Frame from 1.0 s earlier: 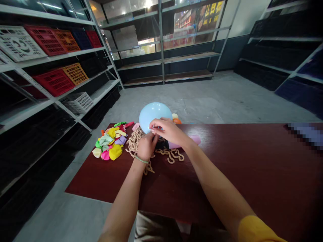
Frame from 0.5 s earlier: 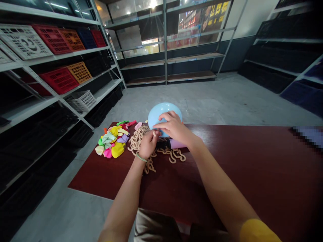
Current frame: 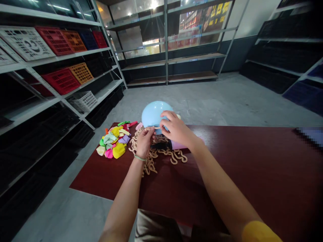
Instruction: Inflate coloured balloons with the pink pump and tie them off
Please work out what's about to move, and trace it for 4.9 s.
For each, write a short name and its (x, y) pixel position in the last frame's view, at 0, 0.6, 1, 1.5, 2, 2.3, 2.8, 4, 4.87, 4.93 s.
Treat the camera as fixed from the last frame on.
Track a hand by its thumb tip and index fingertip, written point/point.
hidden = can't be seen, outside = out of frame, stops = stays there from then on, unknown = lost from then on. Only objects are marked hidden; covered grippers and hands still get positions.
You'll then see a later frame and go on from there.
inflated light blue balloon: (157, 116) (161, 118) (161, 118) (152, 114) (156, 118) (154, 117) (158, 118) (168, 109) (165, 122) (165, 122)
left hand: (154, 128)/(155, 131) (160, 132)/(157, 132) (155, 131)/(152, 132) (154, 132)/(152, 132) (155, 133)/(154, 132) (153, 131)/(153, 130) (149, 128)/(150, 129) (159, 125)/(160, 125) (131, 140)/(132, 137) (127, 143)/(128, 140)
right hand: (163, 127)/(161, 129) (160, 128)/(158, 129) (158, 131)/(158, 132) (158, 128)/(158, 129) (158, 130)/(158, 132) (159, 129)/(160, 130) (158, 129)/(158, 125) (170, 123)/(163, 108) (153, 137)/(148, 135) (149, 141)/(143, 138)

